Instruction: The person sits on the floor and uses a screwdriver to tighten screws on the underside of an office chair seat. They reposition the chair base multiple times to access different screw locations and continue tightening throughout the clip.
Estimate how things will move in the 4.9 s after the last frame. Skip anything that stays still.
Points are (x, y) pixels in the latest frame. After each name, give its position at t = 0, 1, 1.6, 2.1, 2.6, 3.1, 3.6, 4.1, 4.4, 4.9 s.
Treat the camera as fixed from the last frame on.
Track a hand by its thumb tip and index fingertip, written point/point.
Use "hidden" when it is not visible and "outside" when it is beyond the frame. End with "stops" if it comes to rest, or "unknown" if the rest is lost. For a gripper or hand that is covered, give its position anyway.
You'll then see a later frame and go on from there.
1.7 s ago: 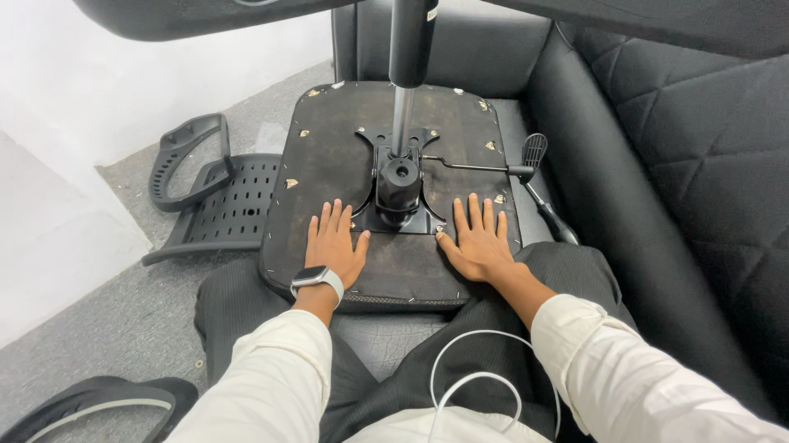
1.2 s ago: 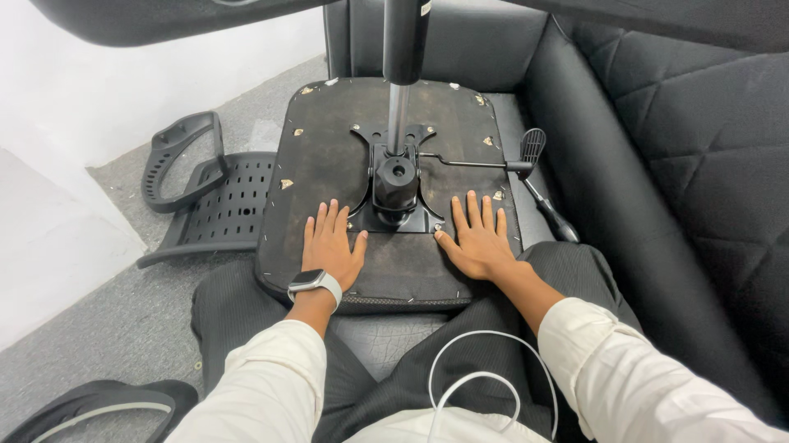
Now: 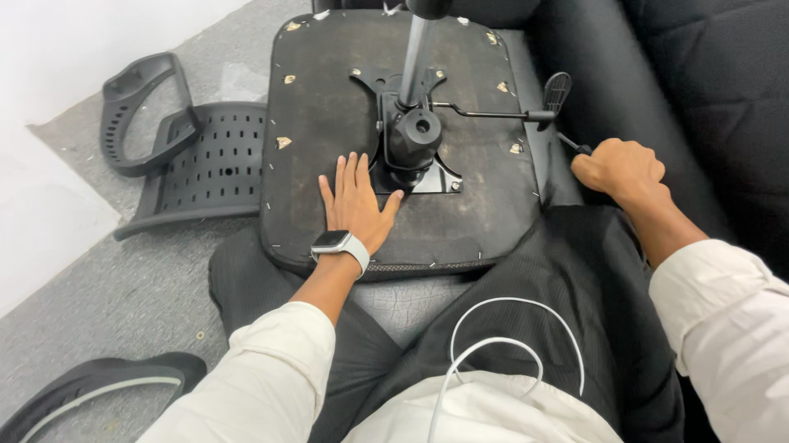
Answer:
upside-down black office chair seat with column: (401, 138) (401, 138) (401, 138) (401, 138) (401, 138) (361, 133) (357, 131) (391, 116) (399, 112) (410, 101)
black-handled screwdriver: (587, 151) (573, 155) (564, 150) (519, 130) (463, 176) (458, 196) (408, 180) (419, 174) (416, 183) (409, 183)
left hand: (397, 196)/(359, 156) (434, 143)/(396, 104) (420, 157)/(383, 111) (374, 169)/(351, 135) (304, 160)/(276, 133) (278, 159)/(230, 158) (272, 158)/(250, 182) (276, 164)/(256, 191) (275, 169)/(258, 199) (280, 173)/(277, 206)
right hand: (589, 164)/(601, 170) (577, 173)/(575, 174) (574, 165)/(580, 153) (525, 135)/(540, 108) (460, 115)/(465, 120) (436, 152)/(457, 148) (380, 126)/(402, 107) (387, 125)/(423, 95) (380, 137)/(426, 100) (382, 130)/(433, 111)

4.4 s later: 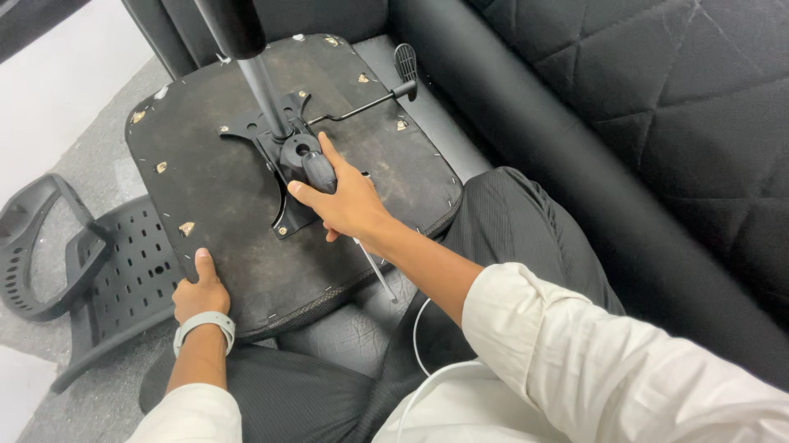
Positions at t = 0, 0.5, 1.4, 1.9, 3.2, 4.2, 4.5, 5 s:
upside-down black office chair seat with column: (291, 172) (296, 171) (298, 172) (327, 175) (308, 147) (284, 130) stops
black-handled screwdriver: (345, 221) (338, 226) (353, 219) (387, 199) (399, 184) (398, 204) (394, 216) (397, 205)
left hand: (204, 249)/(199, 284) (211, 250)/(222, 282) (238, 268)/(240, 298) (276, 280)/(281, 302) (266, 228)/(240, 259) (109, 131)/(106, 172) (117, 132)/(112, 172) (126, 144)/(120, 177)
right hand: (291, 189)/(326, 133) (290, 182)/(337, 139) (309, 178)/(349, 127) (348, 162)/(361, 120) (372, 143)/(396, 110) (380, 169)/(402, 162) (372, 181)/(407, 163) (370, 188)/(406, 160)

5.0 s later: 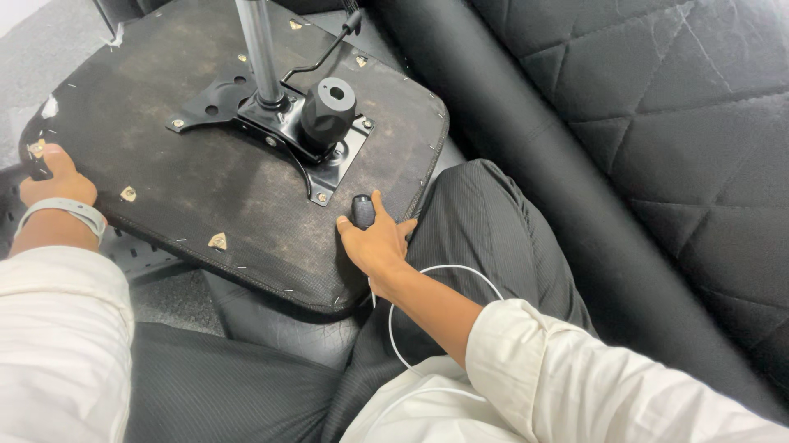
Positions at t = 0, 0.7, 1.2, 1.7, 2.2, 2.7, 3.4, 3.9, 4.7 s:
upside-down black office chair seat with column: (249, 138) (232, 161) (218, 155) (219, 159) (222, 163) (216, 163) (237, 152) (239, 165) (243, 166)
black-handled screwdriver: (367, 240) (370, 230) (374, 200) (383, 188) (339, 254) (322, 270) (378, 195) (386, 171) (362, 260)
left hand: (51, 145)/(41, 181) (30, 220)/(28, 244) (44, 261)/(42, 272) (64, 275)/(72, 292) (21, 237)/(45, 273) (34, 230)/(15, 253) (124, 248)/(92, 293) (162, 275)/(147, 323) (83, 210)/(77, 246)
right hand: (338, 221)/(379, 191) (340, 219)/(373, 179) (337, 182)/(361, 142) (341, 172)/(354, 132) (284, 253)/(297, 202) (271, 296)/(257, 236) (349, 235)/(308, 190) (360, 215)/(323, 181) (344, 217)/(403, 199)

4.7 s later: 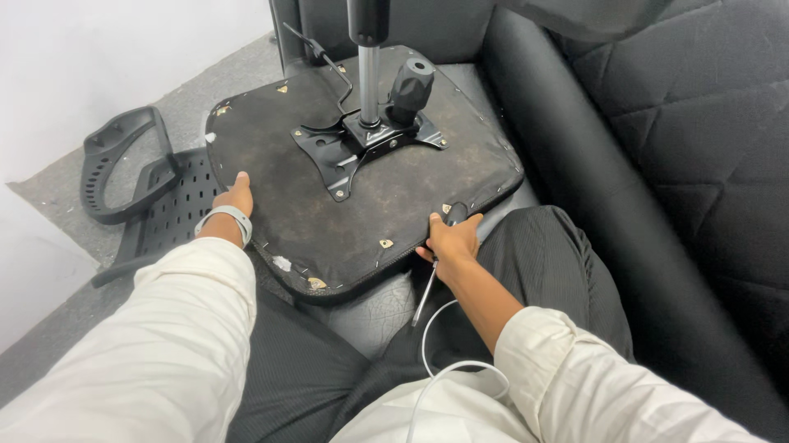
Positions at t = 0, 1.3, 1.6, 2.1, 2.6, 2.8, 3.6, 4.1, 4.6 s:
upside-down black office chair seat with column: (361, 162) (379, 171) (372, 173) (376, 171) (361, 170) (357, 168) (358, 158) (363, 146) (373, 154)
black-handled screwdriver: (439, 258) (486, 224) (492, 207) (495, 205) (460, 250) (453, 253) (470, 212) (482, 183) (494, 186)
left hand: (243, 174)/(228, 201) (289, 217)/(286, 255) (301, 239)/(302, 280) (308, 242)/(296, 285) (212, 203)/(188, 234) (209, 202)/(193, 206) (235, 218)/(224, 225) (262, 224)/(234, 230) (274, 234)/(257, 239)
right hand: (433, 217)/(486, 214) (473, 195)/(499, 179) (472, 181)/(478, 168) (475, 177)/(484, 164) (442, 221)/(442, 226) (437, 224)/(438, 228) (452, 190)/(456, 192) (458, 167)/(464, 165) (467, 169)/(474, 166)

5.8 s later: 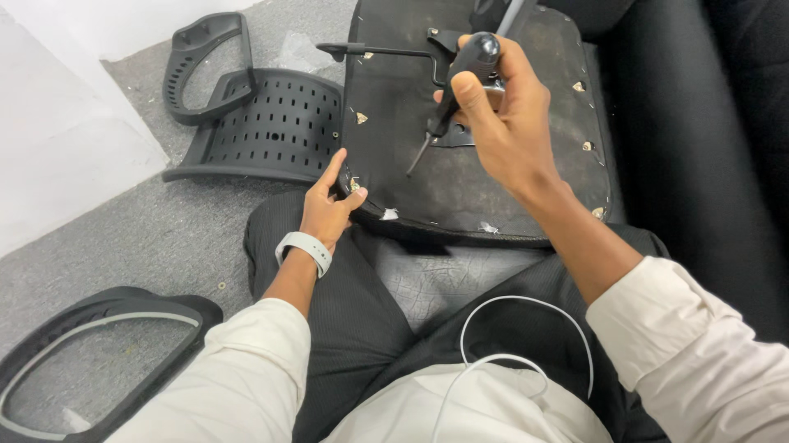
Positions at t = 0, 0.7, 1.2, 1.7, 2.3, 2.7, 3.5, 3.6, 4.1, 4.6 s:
black-handled screwdriver: (449, 108) (368, 133) (356, 135) (356, 137) (349, 138) (347, 134) (353, 141) stops
left hand: (364, 193)/(348, 152) (372, 197)/(363, 165) (373, 200)/(364, 171) stops
right hand: (459, 80)/(463, 49) (364, 120)/(373, 80) (341, 129)/(350, 85) (343, 129)/(349, 85) (332, 137)/(338, 89) (334, 138)/(334, 69) (347, 143)/(342, 96) (352, 145)/(345, 98) (355, 152)/(333, 99) (330, 150)/(325, 105)

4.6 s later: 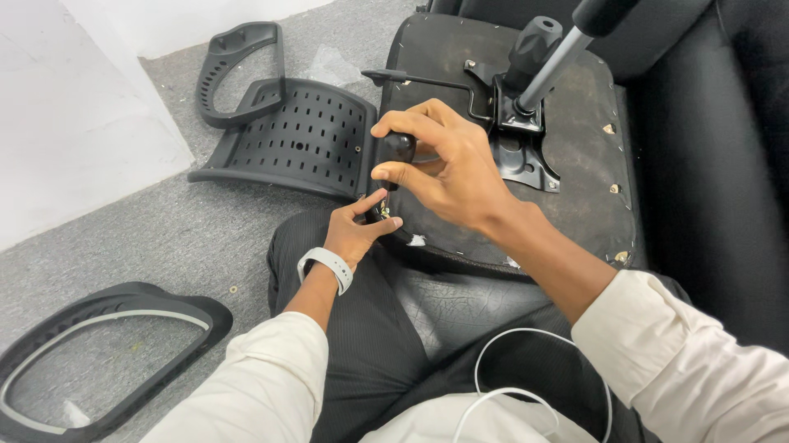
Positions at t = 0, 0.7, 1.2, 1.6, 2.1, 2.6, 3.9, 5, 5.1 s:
black-handled screwdriver: (393, 170) (391, 164) (395, 160) (395, 163) (396, 161) (399, 158) (401, 161) (409, 158) (408, 157)
right hand: (375, 174)/(375, 131) (385, 171)/(384, 129) (391, 163)/(383, 116) (388, 156)/(385, 117) (384, 161)/(382, 120) (388, 156)/(381, 110) (393, 157)/(386, 117) (394, 145)/(406, 111) (390, 146)/(401, 110)

